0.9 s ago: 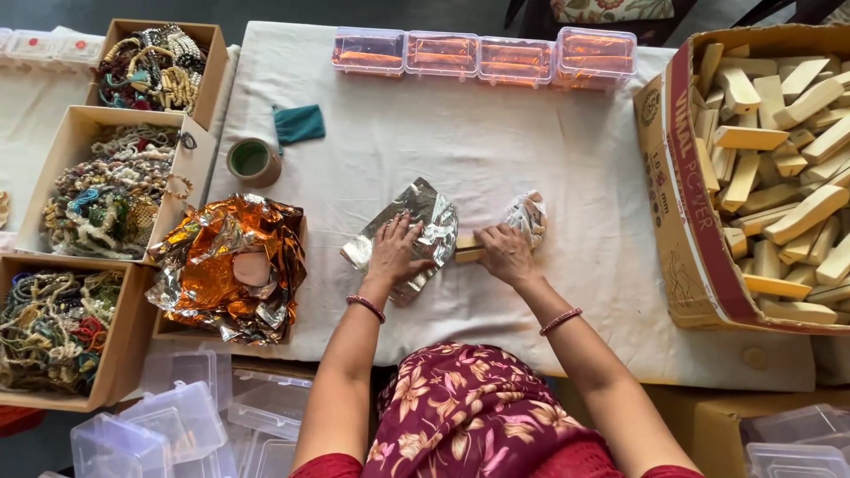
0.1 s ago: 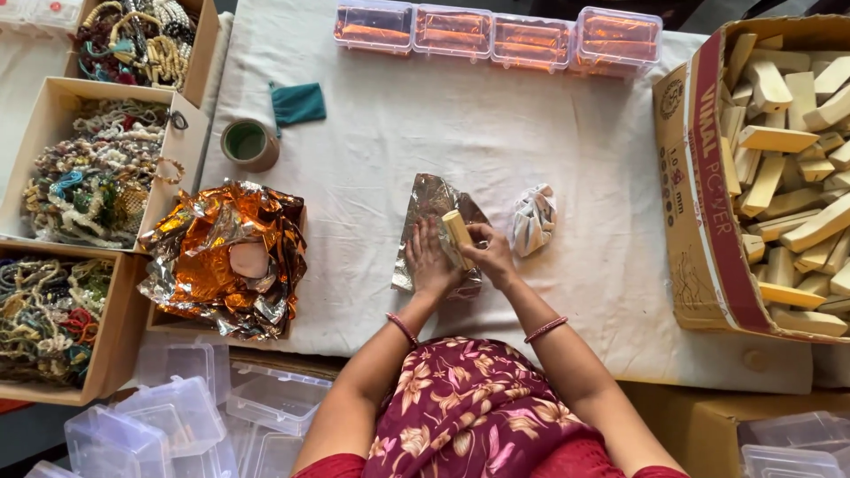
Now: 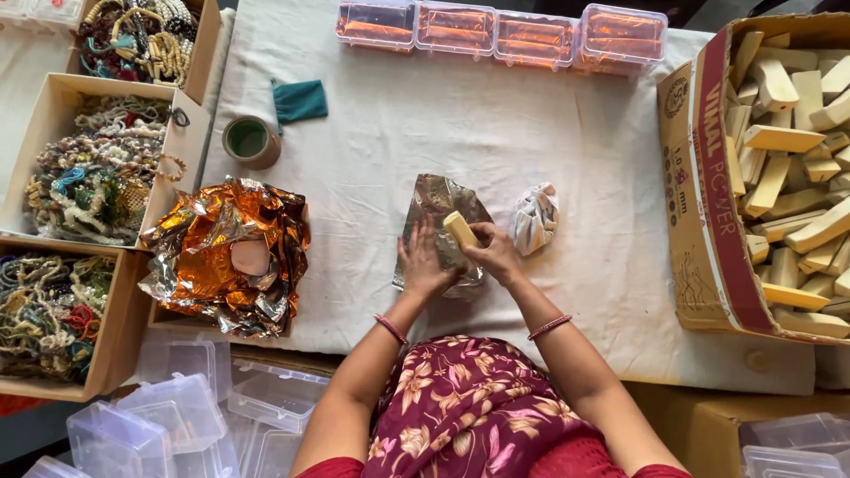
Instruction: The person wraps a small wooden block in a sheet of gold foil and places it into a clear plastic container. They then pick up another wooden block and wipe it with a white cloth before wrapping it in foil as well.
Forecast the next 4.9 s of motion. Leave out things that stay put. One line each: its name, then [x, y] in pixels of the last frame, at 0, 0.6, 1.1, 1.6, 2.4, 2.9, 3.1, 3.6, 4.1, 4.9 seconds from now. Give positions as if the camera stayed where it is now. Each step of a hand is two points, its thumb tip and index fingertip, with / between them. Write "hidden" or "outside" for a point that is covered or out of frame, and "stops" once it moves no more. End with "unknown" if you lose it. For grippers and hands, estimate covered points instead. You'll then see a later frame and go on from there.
silver and gold foil sheet: [441, 231] [457, 236] [460, 222] [456, 221] [456, 208] [456, 207] [455, 209] [456, 209] [468, 215] [469, 209]
small wooden block: [462, 235] [453, 254] [472, 245] [468, 247] [466, 239] hidden hidden hidden hidden hidden
crumpled white cloth: [534, 219] [534, 219] [534, 219] [534, 219] [534, 219] [534, 219] [534, 219] [534, 219] [553, 209] [559, 208]
left hand: [467, 274]/[426, 216] [435, 271]/[445, 242] [457, 264]/[465, 237] [454, 266]/[459, 235] [457, 256]/[457, 238] [453, 234]/[448, 235] [454, 233]/[447, 234] [441, 234]/[438, 229] [463, 253]/[464, 232] [468, 257]/[461, 208]
right hand: [463, 249]/[468, 230] [480, 236]/[491, 218] [494, 225]/[491, 222] [479, 263]/[482, 227] [479, 244]/[483, 236] [469, 246]/[466, 238] [470, 252]/[463, 232] [470, 252]/[463, 224] [496, 213]/[503, 197] [477, 245]/[473, 219]

